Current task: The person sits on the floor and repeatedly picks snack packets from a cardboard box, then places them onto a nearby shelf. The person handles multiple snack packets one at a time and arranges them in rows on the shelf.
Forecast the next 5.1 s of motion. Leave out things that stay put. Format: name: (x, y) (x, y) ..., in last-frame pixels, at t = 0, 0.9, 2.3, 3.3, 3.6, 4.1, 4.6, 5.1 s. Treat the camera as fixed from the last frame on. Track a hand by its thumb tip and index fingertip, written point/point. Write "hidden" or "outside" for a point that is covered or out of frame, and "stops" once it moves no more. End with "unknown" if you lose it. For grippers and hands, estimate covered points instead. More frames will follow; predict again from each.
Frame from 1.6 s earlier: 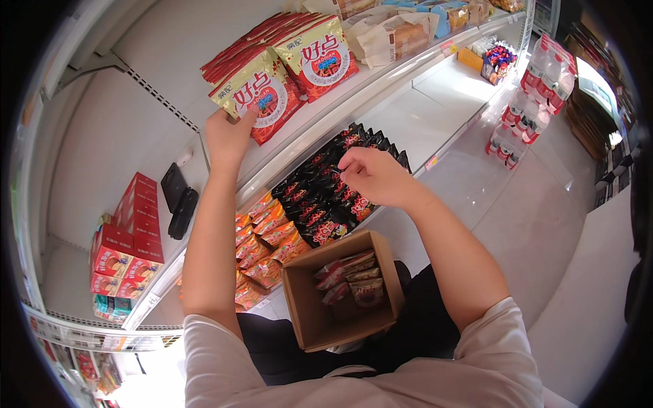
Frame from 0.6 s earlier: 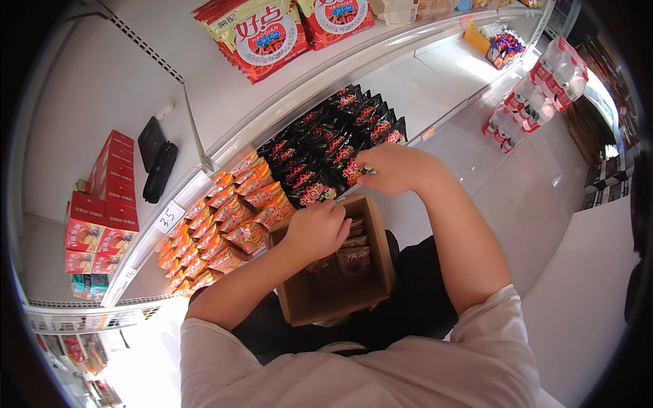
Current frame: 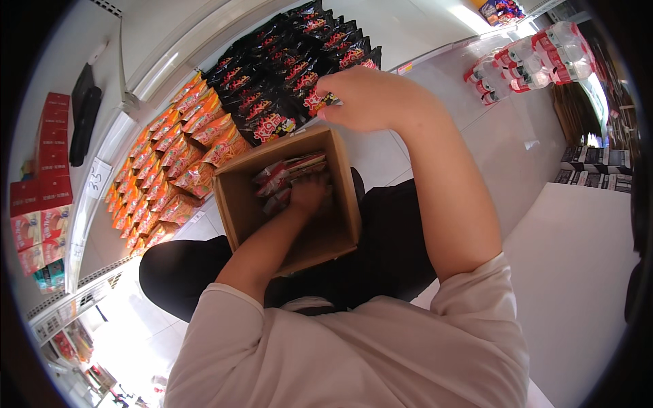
yellow and red Haodian snack packet: (318, 196) (303, 187) outside outside stops
yellow and red Haodian snack packet: hidden hidden (311, 191) (311, 191) (311, 191) (311, 191) (311, 188) (284, 174)
left hand: (319, 192)/(319, 182) (291, 179)/(287, 176) (167, 10)/(160, 12) outside (183, 66)/(167, 77) (195, 185)/(189, 180) (188, 196)/(182, 184) (202, 206)/(197, 187)
right hand: (324, 113)/(330, 102) (320, 137)/(312, 112) outside (334, 20)/(324, 32) (323, 51)/(322, 56) (303, 178)/(308, 175) (314, 172)/(315, 170) (310, 171)/(312, 169)

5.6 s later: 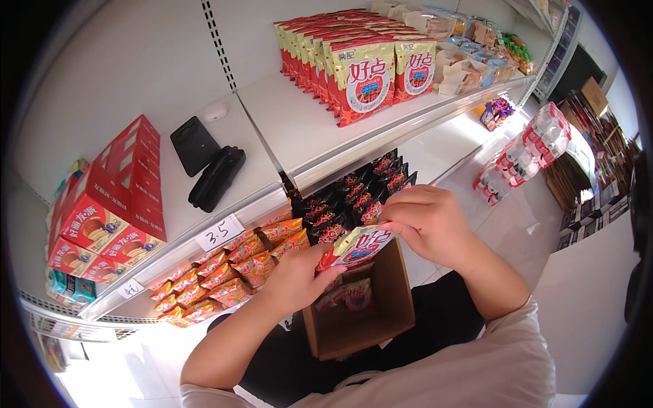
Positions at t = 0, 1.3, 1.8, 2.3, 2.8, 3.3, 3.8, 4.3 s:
yellow and red Haodian snack packet: (356, 247) (428, 76) (427, 73) (417, 83) stops
left hand: (342, 270)/(331, 259) (301, 225)/(306, 191) (300, 225)/(305, 194) (298, 222)/(301, 198) (302, 217)/(301, 194) (301, 224)/(300, 199) (301, 225)/(308, 200) (312, 232)/(312, 204)
right hand: (386, 226)/(391, 221) (425, 94)/(440, 79) (426, 93)/(437, 76) (359, 281)/(361, 270) (359, 293)/(355, 285) (365, 300)/(357, 289) (358, 290)/(358, 289) (371, 284)/(365, 284)

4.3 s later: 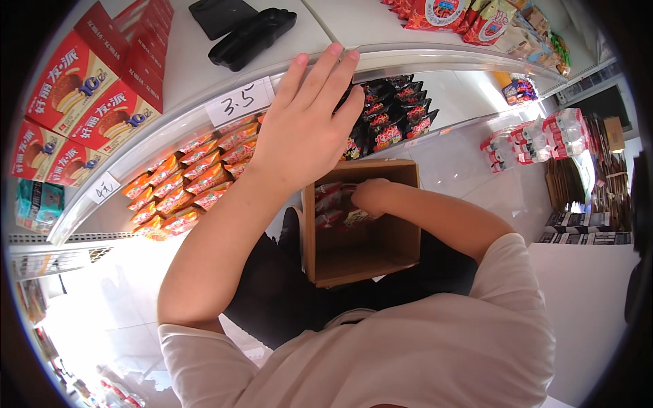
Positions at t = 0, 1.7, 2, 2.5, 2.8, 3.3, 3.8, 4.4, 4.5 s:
yellow and red Haodian snack packet: (358, 214) (503, 35) (499, 34) (498, 32) (503, 38) stops
yellow and red Haodian snack packet: hidden (364, 190) (364, 190) (364, 190) (364, 190) (364, 190) (358, 195) (352, 202) (367, 203)
left hand: (348, 127)/(360, 94) (362, 178)/(369, 169) (361, 181)/(369, 173) (359, 185)/(367, 175) (358, 187)/(366, 176) (347, 185)/(352, 172) (349, 188)/(346, 178) (348, 196)/(344, 186) (348, 197)/(348, 184)
right hand: (375, 210)/(367, 209) (505, 47)/(515, 37) (488, 50)/(504, 36) (477, 55)/(501, 40) (473, 62)/(502, 50) (397, 133)/(408, 136) (350, 209)/(350, 195) (357, 205)/(358, 199) (369, 205)/(378, 201)

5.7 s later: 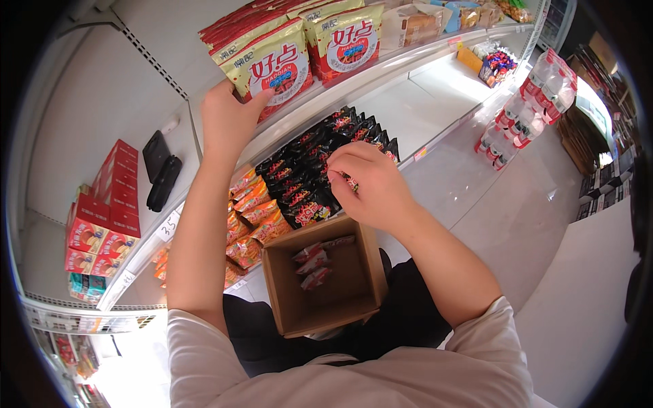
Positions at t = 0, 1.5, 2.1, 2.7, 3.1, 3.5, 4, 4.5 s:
yellow and red Haodian snack packet: (339, 242) (340, 244) (321, 222) (288, 145) (264, 74) (272, 68) (275, 74) (276, 75)
left hand: (269, 92)/(249, 93) (343, 259)/(344, 249) (308, 246)/(323, 221) (261, 173)/(251, 172) (243, 97)/(237, 102) (262, 98)/(252, 108) (273, 108)/(261, 116) (264, 104)/(251, 114)
right hand: (337, 176)/(337, 172) (341, 203)/(340, 193) (340, 233)/(323, 207) (307, 158)/(314, 126) (310, 106)/(315, 72) (320, 113)/(315, 77) (323, 123)/(317, 84) (340, 98)/(350, 50)

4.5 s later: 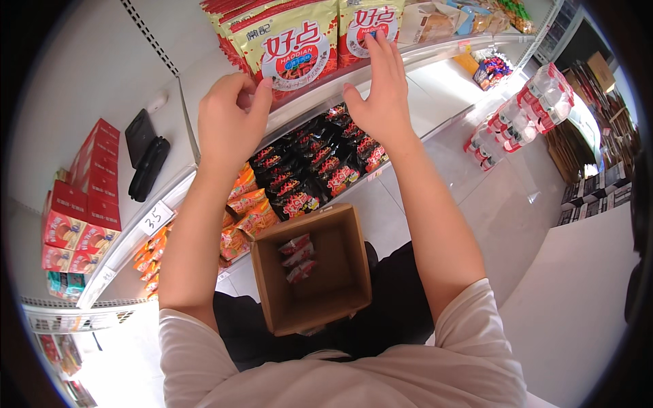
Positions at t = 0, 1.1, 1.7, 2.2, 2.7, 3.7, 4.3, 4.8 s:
white and red crab noodle packet: (301, 271) (301, 271) (298, 272) (291, 269) (276, 261) (272, 248) (275, 237) (161, 62)
left hand: (269, 85)/(253, 95) (255, 201)/(248, 203) (250, 247)/(240, 240) (262, 266)/(253, 261) (269, 270)/(264, 258) (241, 226)/(242, 200) (272, 251)/(268, 225) (140, 87)/(139, 84)
right hand: (349, 87)/(368, 39) (348, 132)/(343, 127) (310, 276)/(301, 265) (308, 268)/(303, 261) (309, 243)/(313, 238) (288, 211)/(297, 216) (291, 206)/(291, 209) (338, 147)/(328, 144)

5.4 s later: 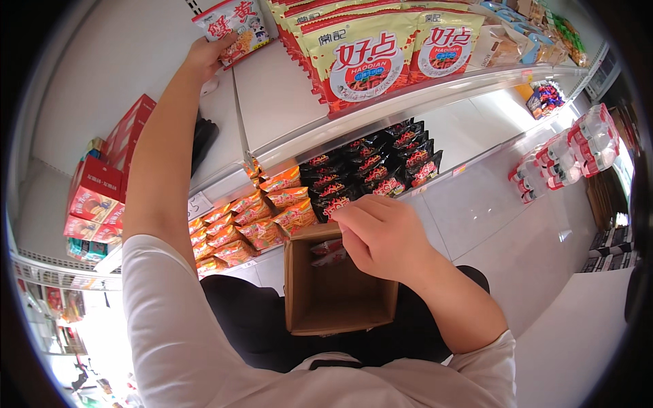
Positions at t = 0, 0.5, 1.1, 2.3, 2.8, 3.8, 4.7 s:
white and red crab noodle packet: (234, 30) (233, 34) hidden hidden hidden (255, 27) (255, 27)
white and red crab noodle packet: (331, 259) (331, 259) (331, 259) (359, 261) (316, 230) (202, 61) (242, 33)
left hand: (235, 32)/(233, 32) (238, 40)/(226, 49) (264, 169)/(268, 167) (335, 261)/(338, 259) (283, 210)/(281, 211) (208, 86)/(202, 82) (246, 51)/(227, 51)
right hand: (346, 227)/(342, 217) (341, 238)/(336, 228) (369, 209)/(374, 208) (355, 225)/(359, 215) (323, 264)/(321, 226) (365, 181)/(356, 164) (346, 236)/(347, 224)

